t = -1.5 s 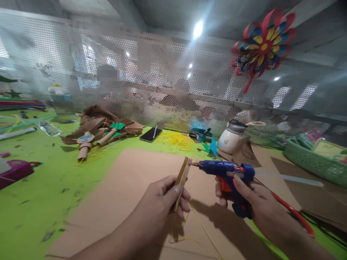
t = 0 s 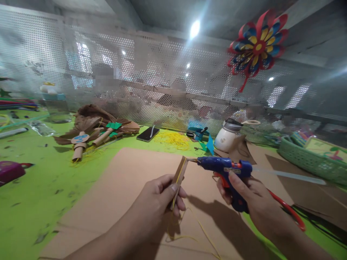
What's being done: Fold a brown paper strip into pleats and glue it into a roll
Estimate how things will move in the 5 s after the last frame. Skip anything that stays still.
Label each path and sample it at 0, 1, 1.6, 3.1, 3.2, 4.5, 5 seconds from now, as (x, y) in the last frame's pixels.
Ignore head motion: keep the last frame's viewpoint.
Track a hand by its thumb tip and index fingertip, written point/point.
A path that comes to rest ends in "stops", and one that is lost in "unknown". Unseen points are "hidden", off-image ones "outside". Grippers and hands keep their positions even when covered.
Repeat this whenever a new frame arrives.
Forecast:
blue hot glue gun: (227, 171) (226, 171) (226, 171) (223, 177) (224, 176) (223, 178) (223, 185)
right hand: (227, 174)/(217, 183) (226, 175)/(218, 186) (227, 174)/(218, 182) (224, 179)/(221, 202) (225, 178)/(219, 197) (224, 185)/(225, 203) (224, 192)/(227, 212)

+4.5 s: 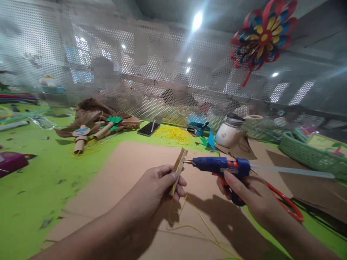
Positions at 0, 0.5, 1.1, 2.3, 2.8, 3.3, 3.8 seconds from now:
blue hot glue gun: (223, 169) (223, 175) (224, 173) (228, 162) (228, 161) (223, 158) (208, 161)
left hand: (185, 175)/(186, 182) (185, 174)/(186, 181) (182, 176)/(183, 181) (186, 179)/(187, 183) (188, 179)/(190, 184) (187, 178)/(188, 182) (185, 183)/(183, 186)
right hand: (224, 175)/(224, 193) (224, 181)/(226, 201) (224, 179)/(224, 198) (228, 166)/(224, 182) (229, 165)/(223, 179) (218, 164)/(218, 168) (216, 166)/(211, 159)

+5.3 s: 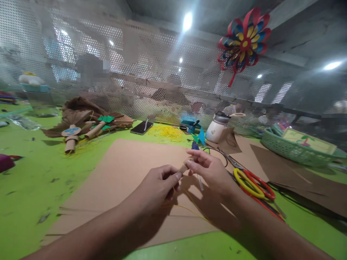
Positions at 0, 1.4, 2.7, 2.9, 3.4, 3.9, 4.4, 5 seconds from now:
brown paper roll with yellow string: (181, 172) (182, 175) (182, 178) (181, 179) (179, 181) (179, 179) stops
left hand: (184, 175)/(182, 184) (185, 178)/(183, 185) (190, 176)/(182, 190) (189, 177)/(181, 192) (185, 184)/(186, 191) (182, 182)/(184, 189) (184, 186)/(185, 192) (186, 182)/(187, 188)
right hand: (187, 162)/(186, 153) (187, 170)/(186, 153) (186, 169)/(184, 163) (186, 170)/(184, 162) (190, 167)/(187, 163) (197, 159)/(194, 159) (191, 164)/(190, 152) (191, 163)/(188, 153)

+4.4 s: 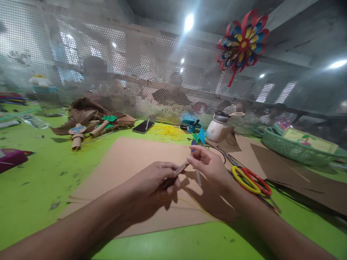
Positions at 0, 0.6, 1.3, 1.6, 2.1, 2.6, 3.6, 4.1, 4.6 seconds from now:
brown paper roll with yellow string: (176, 173) (178, 172) (182, 182) (183, 184) (181, 186) (162, 150) (170, 159) (172, 163) (169, 163)
left hand: (182, 179)/(182, 184) (184, 175)/(185, 181) (184, 171)/(190, 185) (189, 173)/(194, 181) (189, 174)/(190, 184) (165, 143)/(168, 148) (169, 151)/(173, 159) (175, 152)/(178, 168) (171, 154)/(178, 168)
right hand: (188, 159)/(188, 148) (188, 158)/(187, 149) (187, 166)/(185, 153) (187, 167)/(182, 151) (184, 163)/(179, 148) (168, 188)/(165, 178) (167, 185)/(166, 200) (174, 175)/(175, 189) unknown

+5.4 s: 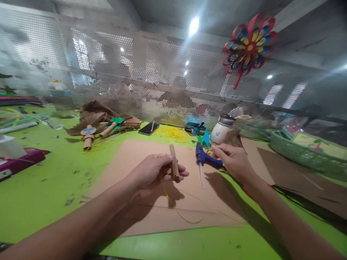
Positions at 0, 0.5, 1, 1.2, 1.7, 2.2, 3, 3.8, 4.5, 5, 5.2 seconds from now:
blue hot glue gun: (204, 157) (201, 156) (212, 146) (220, 146) (220, 159) (215, 160) (216, 159) (216, 161) (217, 164) (217, 164) (218, 167)
left hand: (175, 158)/(183, 170) (178, 161)/(182, 171) (175, 159)/(180, 167) (174, 158)/(180, 167) (175, 156)/(178, 163) (177, 158)/(180, 166) (178, 159)/(181, 169) (180, 160)/(181, 170) stops
right hand: (212, 150)/(209, 155) (208, 162)/(203, 153) (212, 154)/(210, 146) (217, 152)/(217, 150) (226, 172)/(217, 179) (217, 172)/(215, 184) (218, 169)/(220, 185) (219, 170)/(223, 186) (221, 173)/(225, 188) (222, 174)/(223, 188) (223, 177)/(226, 191)

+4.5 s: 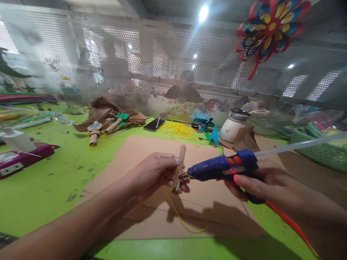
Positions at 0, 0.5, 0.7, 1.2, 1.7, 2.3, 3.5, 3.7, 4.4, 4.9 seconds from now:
blue hot glue gun: (228, 168) (228, 168) (229, 172) (228, 175) (229, 171) (230, 168) (207, 150) (205, 154) (212, 159) (212, 159)
right hand: (233, 180)/(237, 198) (234, 181)/(234, 197) (235, 185)/(238, 201) (236, 187)/(237, 202) (235, 183)/(235, 198) (235, 180)/(235, 199) (209, 156)/(207, 151) (211, 159)/(206, 151) (179, 174)/(183, 154) (179, 179)/(183, 156)

